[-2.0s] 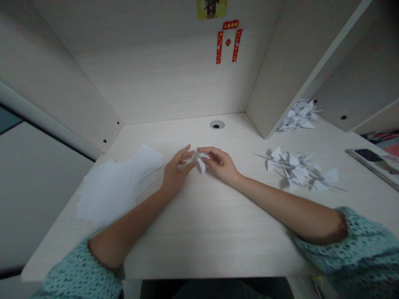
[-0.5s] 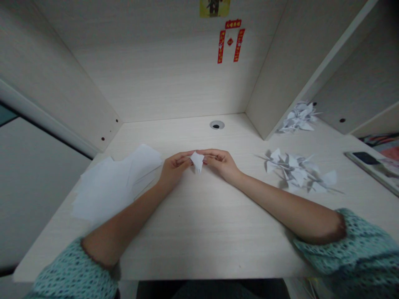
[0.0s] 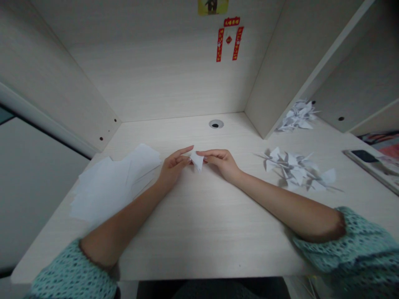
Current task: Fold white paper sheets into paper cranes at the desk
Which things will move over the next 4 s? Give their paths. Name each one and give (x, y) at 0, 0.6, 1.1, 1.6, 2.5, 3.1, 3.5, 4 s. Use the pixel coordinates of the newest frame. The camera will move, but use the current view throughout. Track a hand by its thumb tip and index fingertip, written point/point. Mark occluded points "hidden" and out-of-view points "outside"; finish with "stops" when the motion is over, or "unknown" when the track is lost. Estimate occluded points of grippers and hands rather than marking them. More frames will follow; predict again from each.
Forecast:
left hand: (192, 158)/(193, 146) (197, 162)/(198, 162) (196, 161)/(197, 165) (194, 158)/(195, 160) (198, 162)/(200, 161) (196, 159)/(197, 166) stops

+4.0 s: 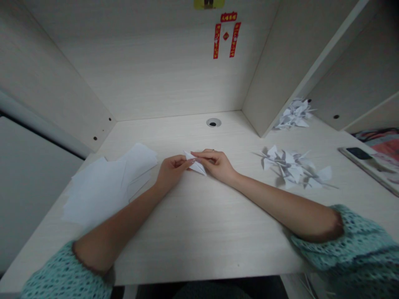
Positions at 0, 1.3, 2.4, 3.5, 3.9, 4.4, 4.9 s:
partly folded white paper crane: (195, 164) (192, 166) (191, 166) (192, 164) (188, 161) (187, 161) (193, 154)
left hand: (195, 161)/(192, 168) (194, 162)/(194, 165) (183, 154)/(185, 167) (183, 153)/(188, 156) (179, 150)/(182, 154) (178, 149)/(182, 152) (194, 162)/(196, 160)
right hand: (196, 159)/(190, 154) (192, 166)/(199, 171) (189, 169)/(203, 172) (191, 165)/(198, 172) (191, 168)/(191, 167) (191, 171)/(189, 167) (200, 157)/(193, 149)

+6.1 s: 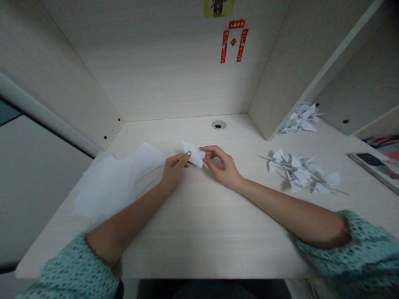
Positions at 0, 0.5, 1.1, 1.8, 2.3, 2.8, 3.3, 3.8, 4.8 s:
left hand: (191, 153)/(194, 165) (191, 154)/(195, 162) (190, 154)/(189, 168) (192, 154)/(196, 164) (197, 159)/(193, 145) (197, 158)/(194, 149) (196, 156)/(195, 148) (195, 155)/(197, 149) (201, 166)/(200, 149)
right hand: (205, 160)/(200, 150) (206, 159)/(198, 158) (203, 167)/(192, 169) (201, 165)/(197, 163) (202, 162)/(201, 161) (201, 163)/(202, 164) (202, 160)/(203, 162) (206, 158)/(204, 160) (203, 167)/(195, 157)

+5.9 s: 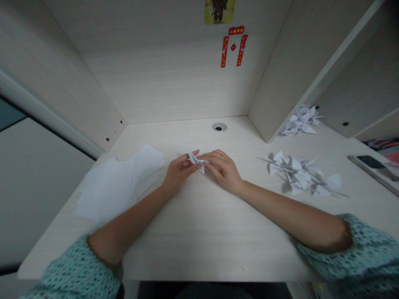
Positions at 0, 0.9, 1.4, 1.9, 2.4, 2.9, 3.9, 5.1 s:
partly folded white paper crane: (198, 161) (199, 163) (201, 162) (203, 164) (202, 169) (200, 164) (194, 160) (195, 161)
left hand: (202, 166)/(199, 151) (206, 169)/(202, 152) (206, 171)/(204, 159) (207, 174)/(207, 163) (199, 160)/(201, 162) (205, 172)/(205, 155) (199, 164)/(198, 152) (200, 166)/(199, 154)

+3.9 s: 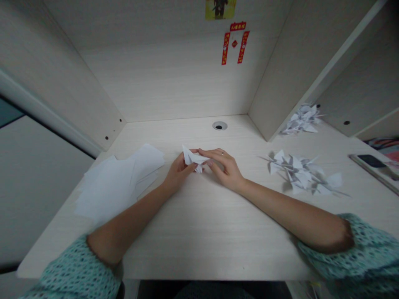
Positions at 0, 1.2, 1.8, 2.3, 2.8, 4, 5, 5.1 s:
partly folded white paper crane: (195, 159) (195, 160) (193, 159) (191, 157) (193, 157) (199, 159) (203, 159) (203, 159)
left hand: (199, 163)/(198, 151) (200, 165)/(200, 153) (198, 164)/(199, 153) (194, 160)/(196, 149) (193, 160)/(197, 148) (195, 165)/(201, 152) (199, 165)/(202, 161) (199, 166)/(203, 161)

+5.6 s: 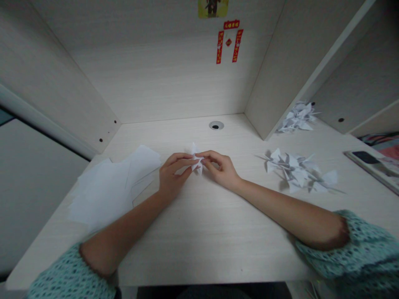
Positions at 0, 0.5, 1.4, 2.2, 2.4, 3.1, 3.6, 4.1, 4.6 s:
left hand: (193, 165)/(198, 162) (196, 170)/(201, 167) (195, 163)/(197, 159) (194, 162)/(195, 159) (195, 164)/(195, 159) (194, 163)/(194, 155) (193, 161)/(192, 157) (196, 164)/(191, 149) (196, 161)/(198, 164)

